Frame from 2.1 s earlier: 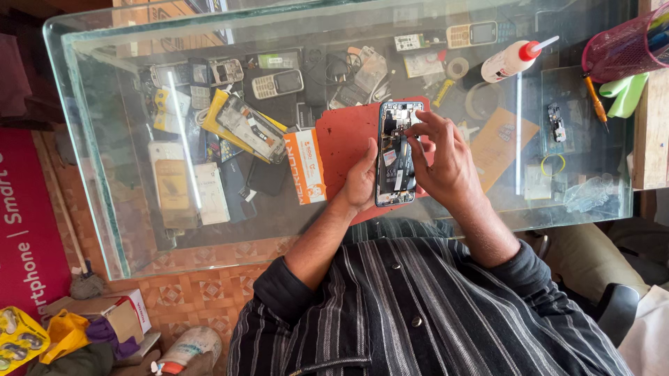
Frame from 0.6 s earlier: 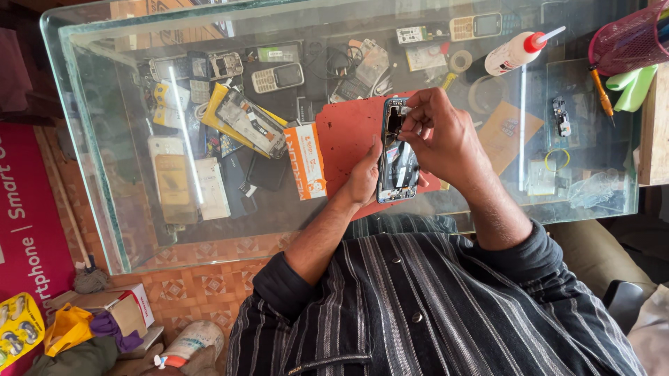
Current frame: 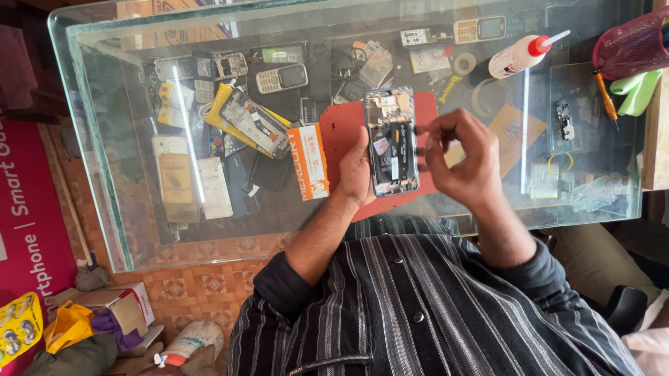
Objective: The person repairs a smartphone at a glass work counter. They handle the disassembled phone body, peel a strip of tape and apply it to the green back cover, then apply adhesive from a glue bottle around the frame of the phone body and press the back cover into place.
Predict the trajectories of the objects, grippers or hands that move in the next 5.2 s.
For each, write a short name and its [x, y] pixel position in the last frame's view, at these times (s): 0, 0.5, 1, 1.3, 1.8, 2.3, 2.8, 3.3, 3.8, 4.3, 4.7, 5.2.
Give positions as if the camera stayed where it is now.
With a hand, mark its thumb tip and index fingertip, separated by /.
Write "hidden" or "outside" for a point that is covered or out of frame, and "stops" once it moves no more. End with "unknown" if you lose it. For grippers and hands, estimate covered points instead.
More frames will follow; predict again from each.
disassembled smartphone body: [392, 142] [386, 138] [401, 150] [401, 151] [404, 156] [403, 156] [402, 156] [376, 135] [366, 133] [364, 132] [375, 130] [382, 129]
left hand: [358, 124]/[410, 120] [349, 126]/[403, 119] [371, 137]/[413, 138] [373, 136]/[416, 139] [379, 139]/[429, 156] [380, 140]/[425, 157] [378, 138]/[425, 155] [336, 127]/[392, 106] [320, 128]/[376, 99] [317, 128]/[372, 98] [343, 133]/[380, 99] [349, 127]/[378, 97]
right hand: [431, 140]/[433, 129] [404, 158]/[413, 134] [411, 139]/[422, 118] [413, 138]/[417, 111] [423, 139]/[424, 106] [427, 137]/[423, 112] [420, 139]/[421, 113] [426, 187]/[424, 167] [382, 211]/[435, 142] [403, 194]/[424, 161] [391, 183]/[411, 142] [396, 178]/[427, 135]

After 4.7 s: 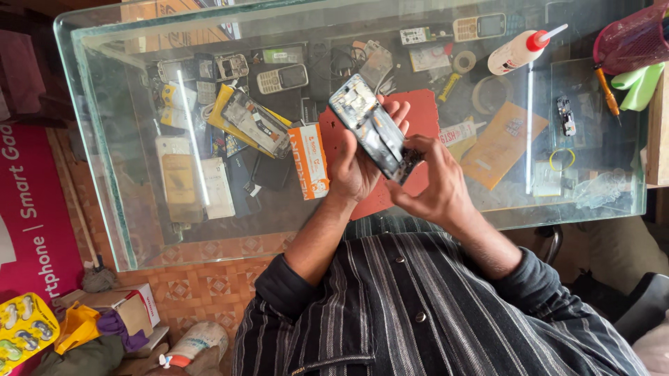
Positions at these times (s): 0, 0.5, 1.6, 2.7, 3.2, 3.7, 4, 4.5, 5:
disassembled smartphone body: [374, 128] [382, 127] [515, 148] [515, 130] stops
green back cover with flex cable: hidden [365, 143] [374, 133] [408, 174] [405, 179] [405, 177] [403, 172] [390, 166] [402, 162]
clear film with red pull tab: hidden hidden [351, 96] [421, 136] [420, 136] [420, 137] [431, 107] [471, 30] hidden
left hand: [342, 132]/[380, 97] [349, 126]/[378, 95] [382, 139]/[377, 102] [410, 175]/[419, 141] [407, 181]/[417, 147] [405, 179]/[415, 146] [407, 174]/[416, 137] [390, 170]/[393, 122] [308, 116]/[390, 138]
right hand: [392, 181]/[411, 140] [397, 177]/[427, 133] [499, 194]/[552, 175] [432, 156]/[445, 125] [428, 140]/[429, 124] [420, 148]/[428, 129] [428, 131]/[431, 124] [495, 131]/[548, 77] [453, 144]/[453, 129]

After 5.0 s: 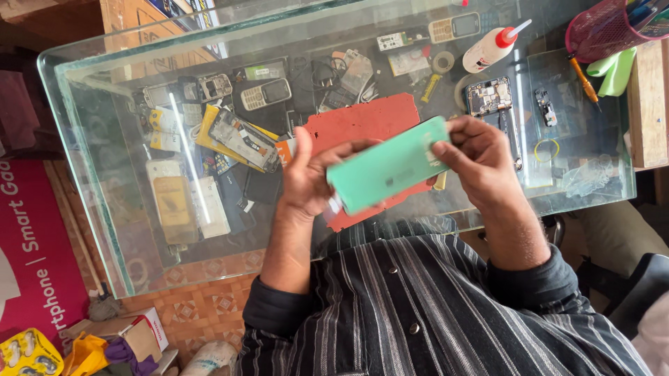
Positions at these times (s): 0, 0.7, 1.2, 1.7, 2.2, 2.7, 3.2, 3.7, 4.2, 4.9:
green back cover with flex cable: [389, 166] [379, 196] [394, 210] [395, 210] [392, 206] [398, 206] [404, 206] [403, 205] [402, 209] [400, 212]
thin blue liner strip: hidden hidden hidden hidden hidden [396, 187] [403, 184] [379, 186] [364, 179] [362, 182]
left hand: [292, 128]/[376, 144] [358, 148]/[370, 139] [391, 172]/[399, 164] [397, 168]/[402, 159] [371, 149]/[392, 149] [392, 167]/[400, 152] [405, 188]/[397, 149] [393, 189]/[391, 151] [390, 169]/[397, 156] [399, 171]/[398, 165]
right hand: [438, 144]/[437, 129] [404, 212]/[410, 195] [408, 163]/[437, 149] [407, 165]/[437, 145] [384, 191]/[402, 173] [425, 159]/[422, 127] [411, 163]/[413, 151] [408, 170]/[413, 161] [407, 182]/[407, 171] [416, 199]/[403, 181]

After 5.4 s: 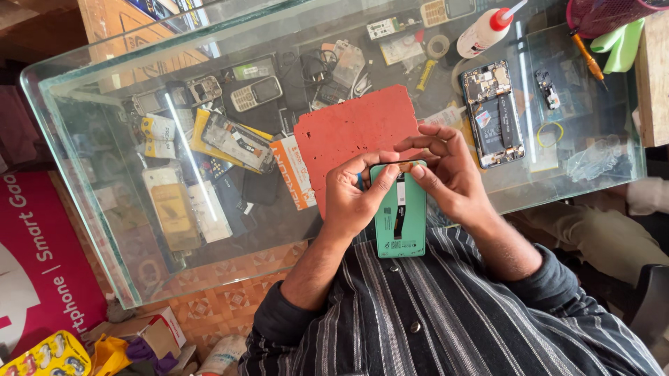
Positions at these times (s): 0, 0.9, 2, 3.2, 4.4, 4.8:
green back cover with flex cable: [399, 209] [411, 173] [373, 151] stops
masking tape roll with yellow core: hidden hidden hidden hidden [417, 210] [391, 193]
thin blue liner strip: [360, 182] hidden hidden hidden [287, 168] [287, 168]
left hand: [393, 168]/[396, 156] [328, 176]/[333, 157] [308, 144]/[276, 123] [328, 146]/[304, 123] [391, 239]/[391, 224] [408, 221]/[410, 204]
right hand: [415, 169]/[422, 126] [436, 126]/[429, 129] [493, 222]/[493, 201] [446, 129]/[451, 102] [436, 205]/[423, 184] [431, 207]/[422, 175]

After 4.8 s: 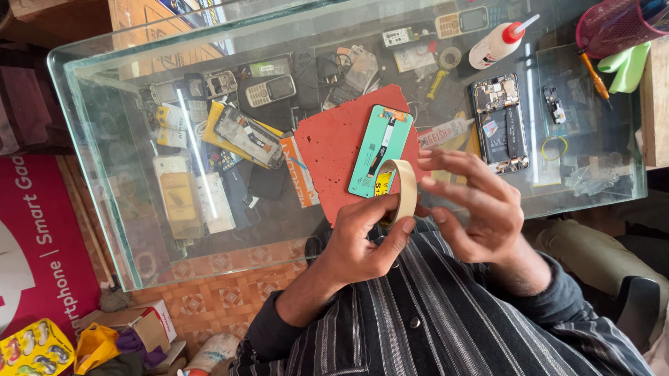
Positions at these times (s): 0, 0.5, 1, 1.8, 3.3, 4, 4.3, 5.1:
masking tape roll with yellow core: [396, 193] [389, 198] [392, 199] [391, 195] [395, 173] [384, 182] [382, 179] [374, 173]
left hand: [411, 222]/[414, 205] [414, 222]/[412, 213] [411, 224]/[416, 210] [413, 220]/[415, 201] [423, 223]/[410, 183] [403, 197]/[401, 190] [390, 197]/[395, 175] [390, 190]/[393, 185]
right hand: [434, 208]/[428, 176] [424, 208]/[415, 189] [425, 210]/[427, 195] [423, 208]/[428, 195] [429, 168]/[441, 161] [419, 188]/[424, 179] [408, 199]/[417, 167] [416, 186]/[419, 182]

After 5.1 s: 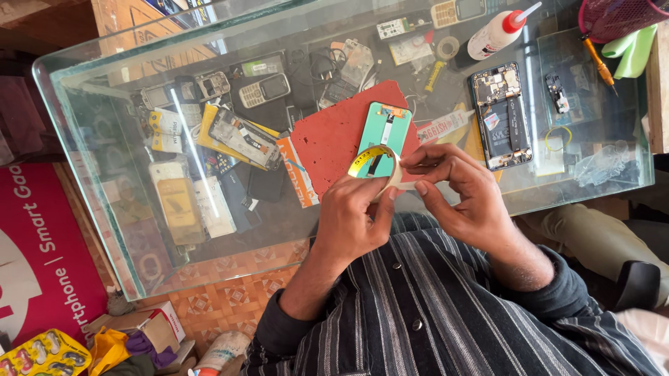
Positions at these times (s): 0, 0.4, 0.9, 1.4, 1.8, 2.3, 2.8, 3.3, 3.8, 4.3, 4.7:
green back cover with flex cable: [382, 148] [382, 148] [382, 148] [382, 148] [382, 148] [382, 148] [380, 151] [381, 151] [386, 178] [396, 239] [394, 236]
masking tape roll with yellow core: [374, 172] [369, 182] [369, 182] [319, 194] [301, 297] hidden hidden hidden hidden hidden hidden
strip of masking tape: [408, 185] [404, 192] [404, 193] [475, 129] [477, 116] [421, 101] [413, 82] [410, 83] [414, 93] [408, 177] [410, 183]
left hand: [391, 189]/[394, 184] [387, 189]/[381, 195] [376, 187]/[381, 194] [312, 197]/[314, 215] [293, 305]/[294, 304] [323, 208]/[319, 185] [314, 290]/[310, 290] [390, 201]/[356, 154] [392, 172]/[357, 118] [391, 186]/[414, 170] [396, 176]/[406, 173]
right hand: [418, 184]/[421, 180] [422, 190]/[422, 190] [420, 192]/[419, 192] [500, 165]/[496, 136] [479, 160]/[496, 121] [402, 161]/[435, 108] [392, 156]/[425, 90] [389, 144]/[422, 85] [412, 150]/[432, 97] [461, 167]/[422, 180] [458, 186]/[421, 190]

